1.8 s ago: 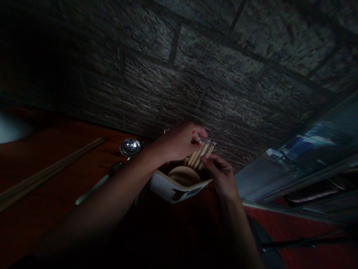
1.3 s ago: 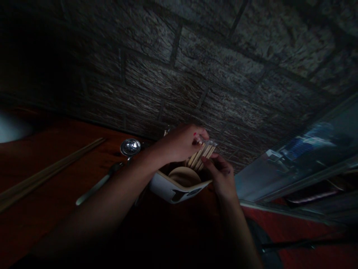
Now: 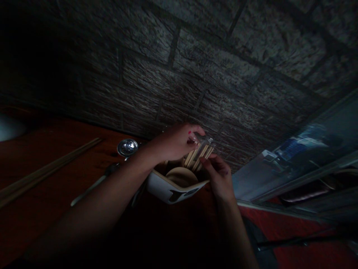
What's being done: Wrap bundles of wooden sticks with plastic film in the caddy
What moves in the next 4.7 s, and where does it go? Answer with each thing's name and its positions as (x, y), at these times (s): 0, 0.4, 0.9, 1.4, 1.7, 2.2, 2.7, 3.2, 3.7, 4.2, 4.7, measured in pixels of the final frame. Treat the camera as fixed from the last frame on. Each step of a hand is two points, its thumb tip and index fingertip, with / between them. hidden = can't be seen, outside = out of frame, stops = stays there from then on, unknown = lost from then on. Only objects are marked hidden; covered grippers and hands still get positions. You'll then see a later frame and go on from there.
left hand: (198, 145)/(206, 137) (197, 144)/(205, 140) (197, 145)/(206, 141) (198, 145)/(206, 142) (199, 146)/(207, 144) (200, 146)/(207, 143) (198, 147)/(206, 143) (200, 150)/(208, 144) (202, 152)/(210, 145) (202, 153)/(208, 146) (201, 150)/(203, 142)
right hand: (203, 159)/(203, 156) (202, 160)/(201, 156) (201, 160)/(202, 153) (203, 160)/(207, 160) (199, 163)/(206, 163) (203, 165)/(200, 155) (207, 165)/(212, 162) (205, 164)/(209, 157) (202, 164)/(204, 157) (200, 160)/(201, 158) (197, 157)/(195, 153)

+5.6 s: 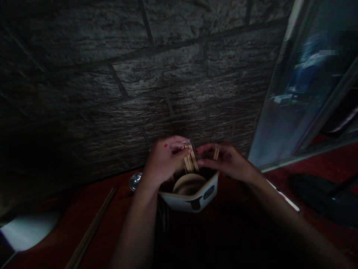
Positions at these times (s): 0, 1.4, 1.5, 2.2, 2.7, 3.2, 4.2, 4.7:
left hand: (193, 150)/(192, 143) (192, 152)/(188, 135) (190, 152)/(187, 135) (191, 151)/(191, 136) (190, 153)/(192, 137) (192, 155)/(198, 139) (190, 153)/(193, 141) (191, 153)/(194, 143)
right hand: (200, 162)/(196, 152) (203, 157)/(195, 144) (204, 157)/(194, 148) (204, 151)/(201, 149) (203, 157)/(199, 156) (192, 164)/(188, 161) (192, 157)/(192, 157) (196, 157)/(192, 151)

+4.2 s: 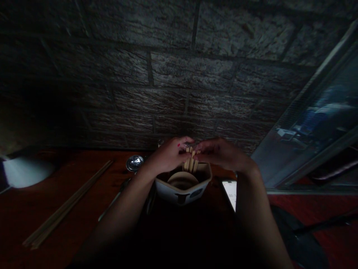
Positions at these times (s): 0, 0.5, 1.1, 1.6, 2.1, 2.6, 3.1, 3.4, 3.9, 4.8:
bundle of plastic-wrapped wooden chopsticks: (191, 160) (192, 158) (191, 157) (191, 158) (192, 157) (193, 157) (199, 158) stops
left hand: (193, 154)/(198, 145) (194, 154)/(199, 147) (193, 154)/(198, 146) (193, 154)/(198, 147) (194, 153)/(198, 145) (195, 154)/(199, 146) (202, 155)/(204, 146) stops
right hand: (195, 159)/(194, 158) (198, 159)/(195, 153) (197, 158)/(192, 156) (198, 156)/(193, 157) (198, 158)/(196, 157) (198, 159)/(198, 158) (203, 158)/(203, 155) (205, 158)/(204, 156) (204, 158)/(203, 158) (205, 158)/(204, 152)

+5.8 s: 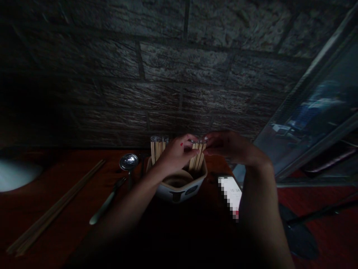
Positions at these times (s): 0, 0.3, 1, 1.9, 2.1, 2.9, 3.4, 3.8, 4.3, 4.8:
left hand: (200, 151)/(200, 144) (198, 152)/(198, 144) (194, 152)/(196, 137) (196, 151)/(197, 139) (197, 151)/(197, 139) (198, 151)/(198, 139) (199, 151)/(198, 139) (200, 151)/(198, 146) (200, 152)/(198, 147) (200, 152)/(198, 141)
right hand: (204, 154)/(201, 146) (202, 153)/(200, 149) (201, 156)/(198, 152) (199, 153)/(198, 154) (200, 156)/(200, 155) (202, 156)/(199, 154) (200, 156)/(200, 156) (200, 154)/(203, 156) (200, 157)/(206, 159) (199, 158)/(203, 158)

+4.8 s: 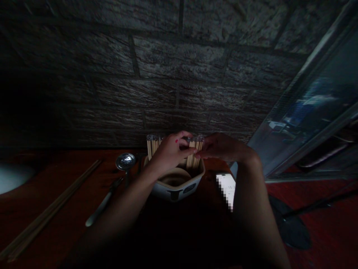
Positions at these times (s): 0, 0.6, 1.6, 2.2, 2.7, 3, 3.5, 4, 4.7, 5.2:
left hand: (197, 150)/(195, 139) (195, 151)/(193, 134) (191, 142)/(185, 127) (177, 127)/(173, 119) (191, 144)/(189, 128) (195, 148)/(192, 132) (196, 147)/(195, 132) (196, 150)/(195, 134) (195, 146)/(195, 135) (198, 149)/(196, 137)

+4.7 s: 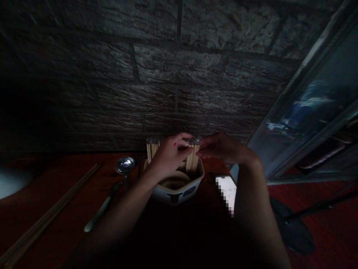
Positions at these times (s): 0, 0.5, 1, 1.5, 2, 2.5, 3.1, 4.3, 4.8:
left hand: (194, 149)/(194, 139) (197, 152)/(195, 141) (195, 152)/(195, 141) (196, 152)/(195, 141) (195, 156)/(195, 141) (196, 157)/(193, 138) (189, 154)/(191, 140) (194, 155)/(192, 153) (193, 155)/(193, 145)

